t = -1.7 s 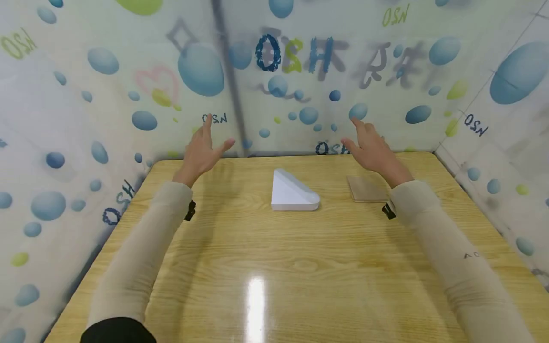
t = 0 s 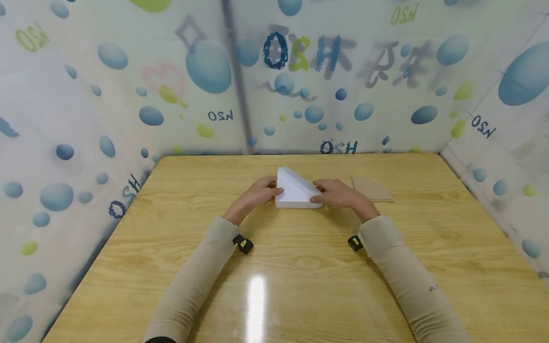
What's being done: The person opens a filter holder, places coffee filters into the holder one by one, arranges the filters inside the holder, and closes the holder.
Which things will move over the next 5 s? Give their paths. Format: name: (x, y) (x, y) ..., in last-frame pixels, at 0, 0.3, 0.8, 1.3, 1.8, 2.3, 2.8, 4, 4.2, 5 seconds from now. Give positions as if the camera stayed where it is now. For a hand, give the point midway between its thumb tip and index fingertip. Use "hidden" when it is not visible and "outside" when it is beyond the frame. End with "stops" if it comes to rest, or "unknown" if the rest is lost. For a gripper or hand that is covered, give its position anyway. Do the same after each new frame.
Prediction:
left hand: (279, 187) (281, 185) (279, 181) (276, 179) (276, 181) (272, 177) (274, 178) (279, 184) (279, 185) (280, 188)

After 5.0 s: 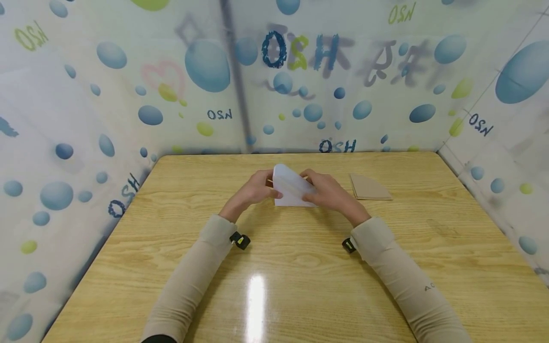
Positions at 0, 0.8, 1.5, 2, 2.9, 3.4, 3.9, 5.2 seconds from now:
right hand: (296, 187) (297, 184) (304, 180) (313, 174) (336, 169) (340, 174) (345, 172) (374, 194)

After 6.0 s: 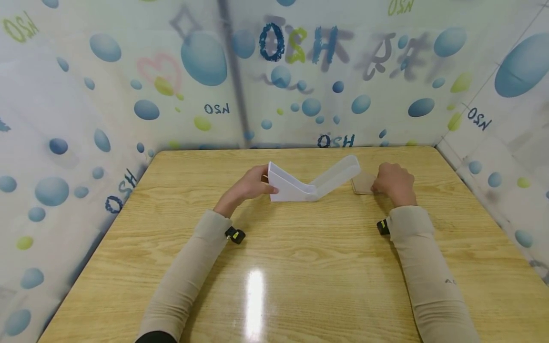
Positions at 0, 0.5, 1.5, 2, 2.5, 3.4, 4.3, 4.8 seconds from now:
brown paper coffee filter: (365, 183) (366, 182) (367, 180) (365, 179) (364, 177) (365, 153) (357, 134) (346, 134)
right hand: (373, 187) (373, 188) (381, 182) (377, 181) (378, 176) (381, 154) (377, 137) (366, 136)

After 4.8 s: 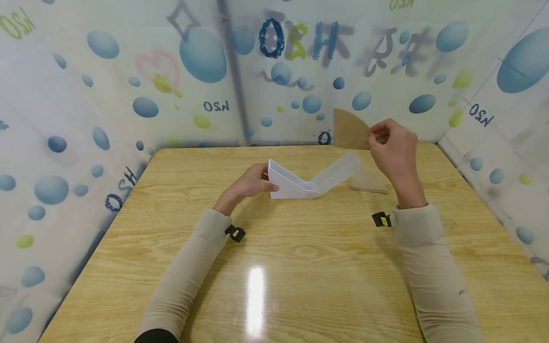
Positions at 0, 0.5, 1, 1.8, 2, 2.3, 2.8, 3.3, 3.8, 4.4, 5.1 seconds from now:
brown paper coffee filter: (349, 131) (341, 133) (334, 136) (321, 142) (315, 145) (311, 148) (303, 153) (300, 156) (292, 162) (287, 166) (286, 170)
right hand: (367, 133) (360, 135) (351, 137) (336, 143) (331, 146) (326, 150) (320, 155) (315, 157) (308, 163) (302, 167) (298, 174)

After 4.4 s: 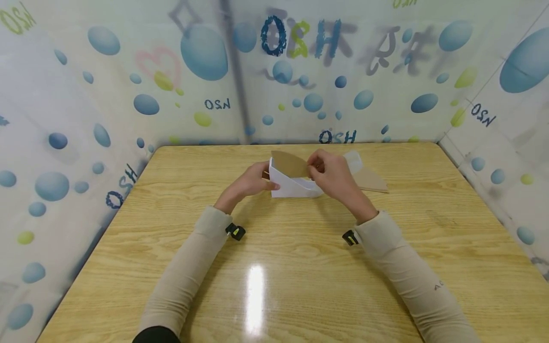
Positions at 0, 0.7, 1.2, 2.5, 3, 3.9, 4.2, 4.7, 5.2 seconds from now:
right hand: (303, 166) (299, 173) (298, 174) (295, 180) (295, 182) (293, 186) stops

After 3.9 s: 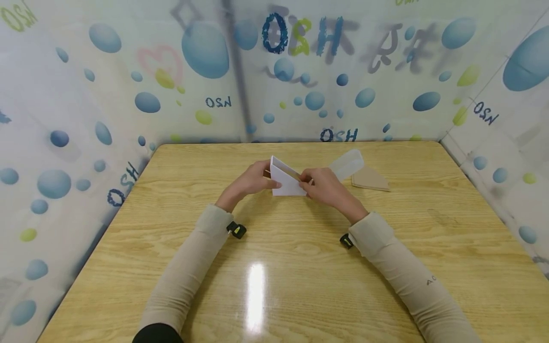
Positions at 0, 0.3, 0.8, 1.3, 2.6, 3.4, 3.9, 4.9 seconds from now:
right hand: (294, 184) (293, 183) (293, 187) (292, 185) (321, 151) (369, 131) (376, 154) (373, 181)

